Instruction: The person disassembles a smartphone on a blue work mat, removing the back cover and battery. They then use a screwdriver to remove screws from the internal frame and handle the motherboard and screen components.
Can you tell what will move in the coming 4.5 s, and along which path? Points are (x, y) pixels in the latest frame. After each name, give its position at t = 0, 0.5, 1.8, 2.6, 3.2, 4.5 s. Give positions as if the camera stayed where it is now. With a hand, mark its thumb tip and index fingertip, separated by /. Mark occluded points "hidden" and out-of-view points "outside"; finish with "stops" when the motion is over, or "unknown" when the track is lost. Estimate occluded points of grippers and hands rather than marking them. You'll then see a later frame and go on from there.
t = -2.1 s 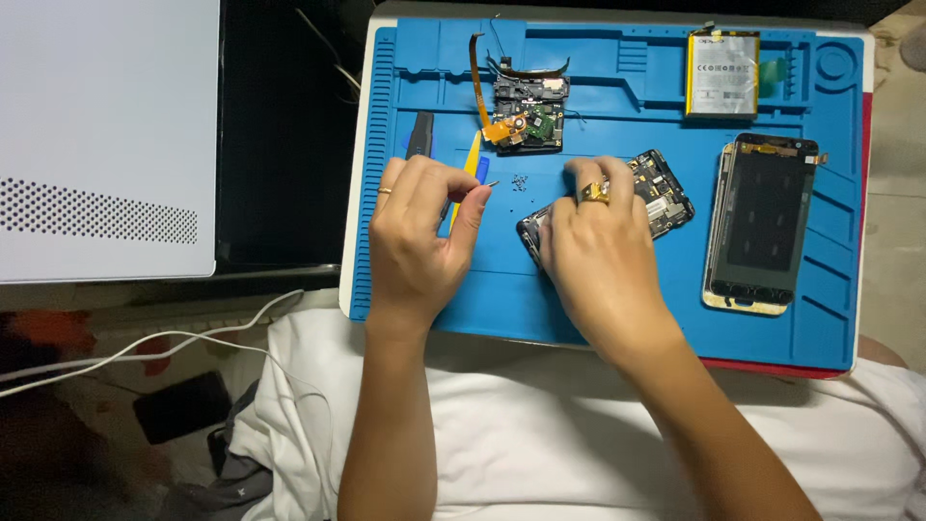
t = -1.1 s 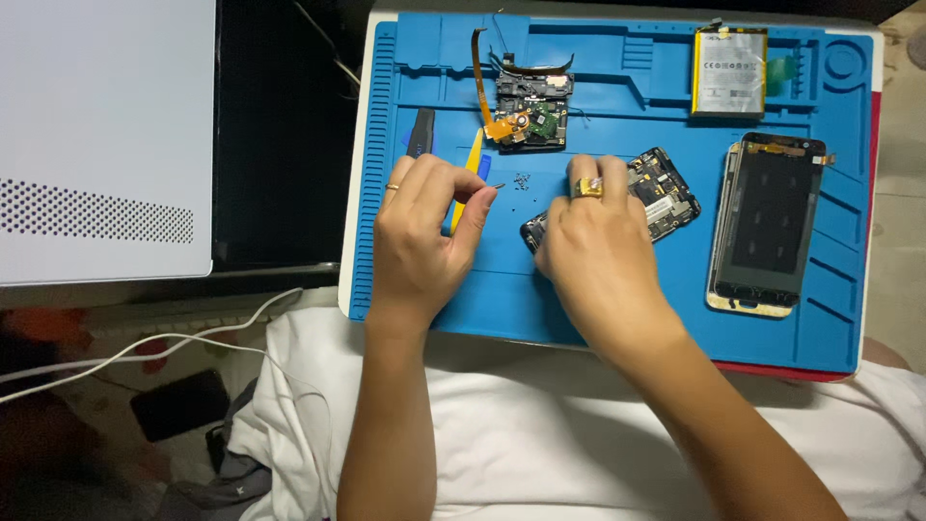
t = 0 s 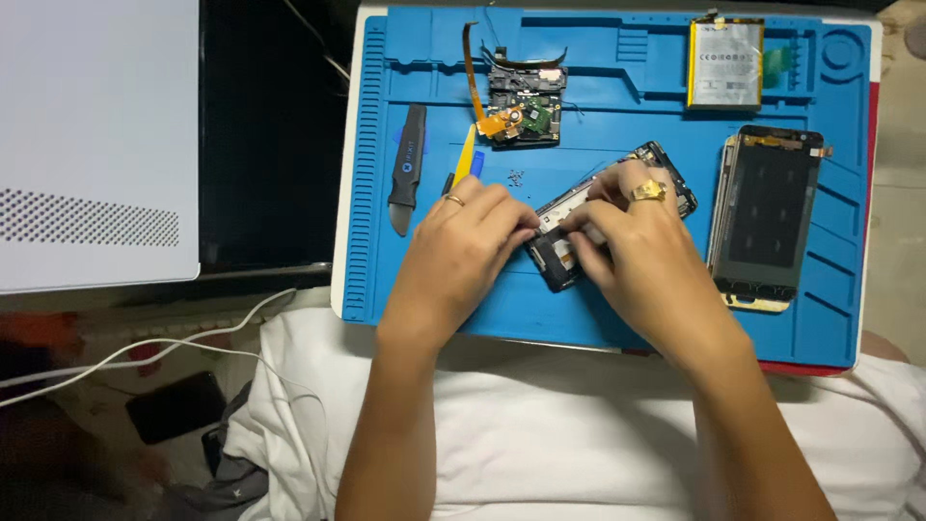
small precision screwdriver: (496, 239) (519, 239) (511, 236) (455, 207) (432, 209) (467, 209)
left hand: (534, 230)/(524, 228) (548, 232)/(535, 230) (546, 222)/(538, 225) (484, 194)/(479, 201) (464, 194)/(462, 197) (497, 205)/(494, 205)
right hand: (574, 234)/(575, 228) (570, 233)/(572, 228) (569, 234)/(568, 224) (511, 253)/(526, 244) (522, 238)/(529, 240) (595, 279)/(589, 189)

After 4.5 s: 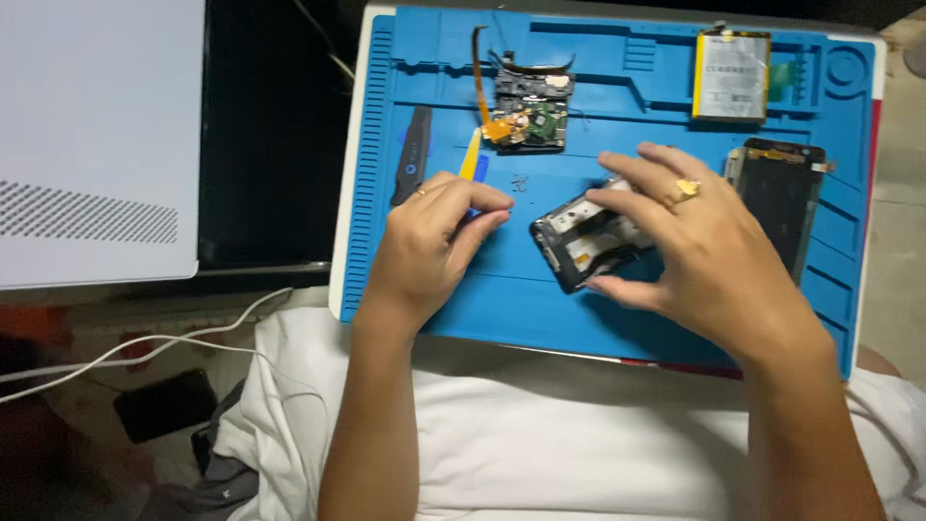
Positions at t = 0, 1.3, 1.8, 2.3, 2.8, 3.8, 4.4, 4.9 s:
opened smartphone frame with motherboard: (622, 227) (613, 238) (615, 238) (617, 235) (614, 237) (608, 239) (611, 240) (611, 246)
small precision screwdriver: (472, 216) (518, 253) (512, 260) (511, 261) (510, 263) (503, 267) (506, 274) (508, 286)
left hand: (502, 212)/(499, 212) (542, 242)/(548, 237) (549, 250)/(532, 252) (540, 244)/(519, 261) (545, 254)/(538, 248) (539, 255)/(526, 257) (543, 266)/(529, 264) (547, 275)/(533, 273)
right hand: (596, 289)/(594, 199) (567, 282)/(592, 212) (568, 287)/(589, 217) (524, 257)/(550, 203) (518, 277)/(546, 205) (530, 197)/(560, 189) (550, 199)/(572, 200) (548, 194)/(566, 192)

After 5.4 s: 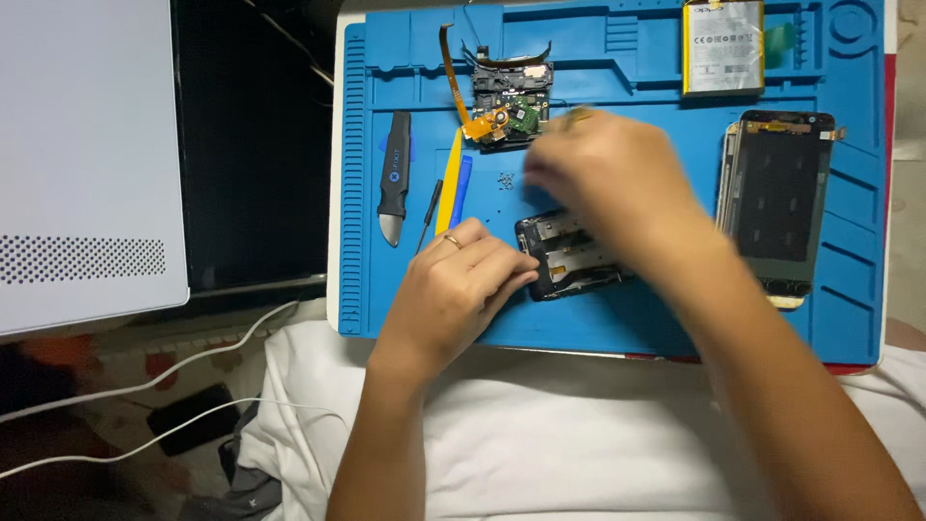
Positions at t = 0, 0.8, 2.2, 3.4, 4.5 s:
opened smartphone frame with motherboard: (609, 239) (614, 218) stops
small precision screwdriver: (499, 282) (496, 254) (508, 250) (508, 257) (489, 238)
left hand: (534, 269)/(521, 271) (528, 242)/(528, 237) (540, 227)/(522, 241) (544, 234)/(523, 247) (510, 223)/(496, 236)
right hand: (532, 175)/(539, 173) (567, 274)/(597, 175) (564, 267)/(595, 175) stops

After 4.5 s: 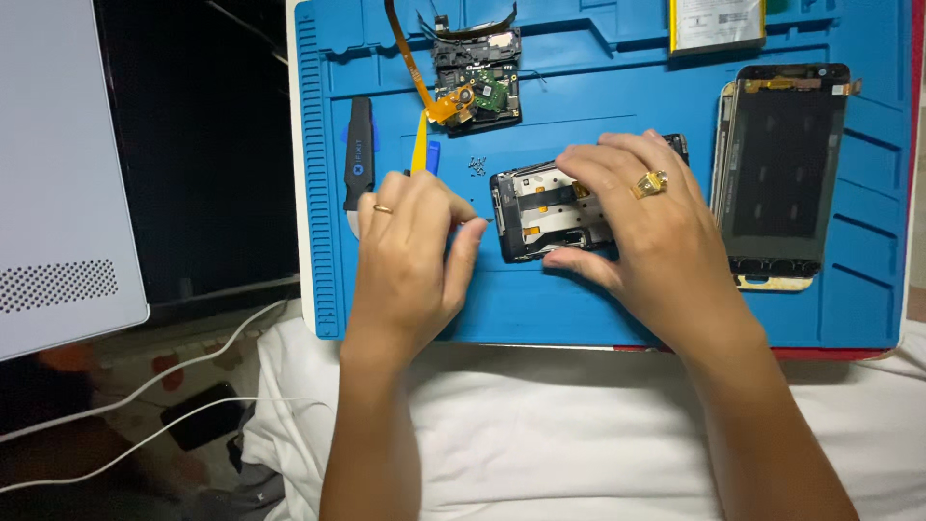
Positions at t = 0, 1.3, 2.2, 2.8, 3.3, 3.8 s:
small precision screwdriver: (454, 234) (479, 252) (465, 244) stops
left hand: (476, 217)/(462, 232) (513, 222)/(495, 239) (500, 226)/(493, 229) (504, 227)/(511, 220) (501, 218)/(479, 230) (504, 226)/(493, 227)

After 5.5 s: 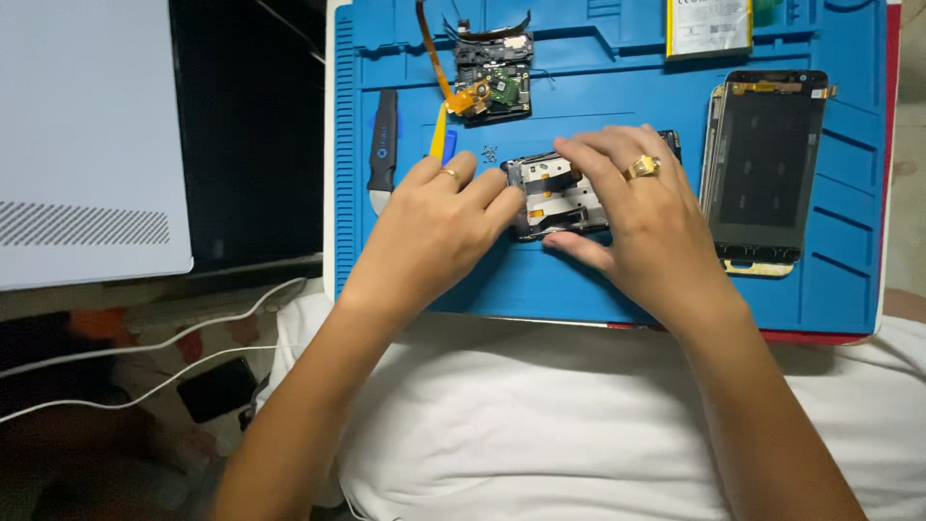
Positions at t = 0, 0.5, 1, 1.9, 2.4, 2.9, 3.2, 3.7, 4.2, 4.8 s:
left hand: (489, 190)/(487, 216) (550, 210)/(492, 214) (515, 206)/(500, 204) (530, 205)/(495, 207) (517, 201)/(505, 200) (508, 196)/(484, 202) (497, 198)/(491, 201) (497, 194)/(514, 199) (489, 184)/(509, 188) (502, 209)/(512, 200)
right hand: (548, 236)/(559, 144) (523, 217)/(530, 207) (512, 212)/(522, 206) (510, 214)/(524, 206) (524, 212)/(519, 205) (544, 199)/(519, 189) (542, 194)/(520, 185) (544, 194)/(525, 183) (543, 199)/(534, 195) (516, 215)/(529, 201)

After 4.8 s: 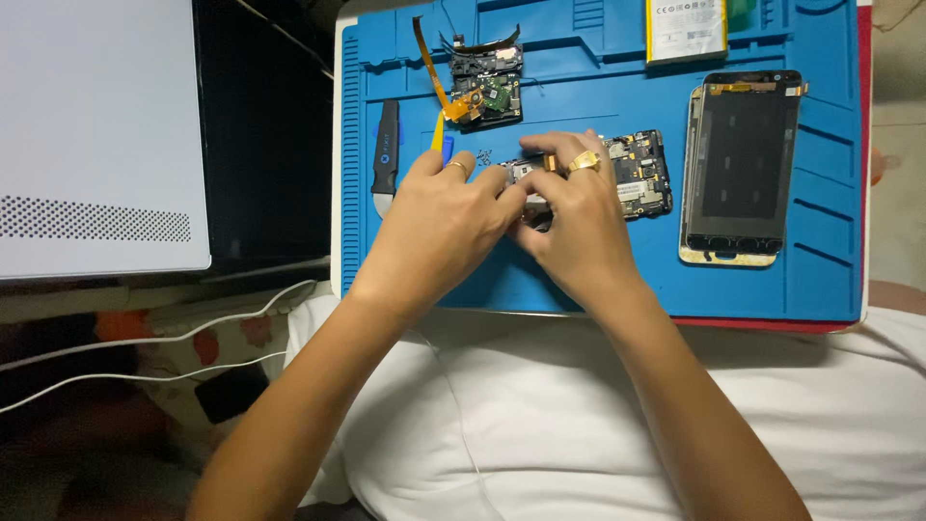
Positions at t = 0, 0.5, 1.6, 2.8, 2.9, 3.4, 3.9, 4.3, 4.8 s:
opened smartphone frame with motherboard: (583, 184) (581, 183) (581, 183) (581, 189) (581, 187) (590, 189) (582, 187) (578, 185) (572, 151)
small precision screwdriver: hidden hidden hidden (430, 245) (429, 248) (424, 260) (418, 271) (416, 273) (424, 266)
left hand: (494, 207)/(502, 199) (478, 209)/(491, 200) (511, 205)/(492, 202) (454, 232)/(448, 238) (453, 235)/(446, 241) (446, 245)/(442, 256) (441, 258)/(435, 270) (436, 258)/(432, 274) (449, 256)/(448, 253)
right hand: (509, 214)/(520, 200) (505, 213)/(513, 209) (510, 208)/(513, 204) (561, 230)/(530, 159) (570, 236)/(548, 145) (578, 241)/(546, 151) (585, 198)/(544, 175) (553, 198)/(523, 193) (577, 145)/(511, 124)

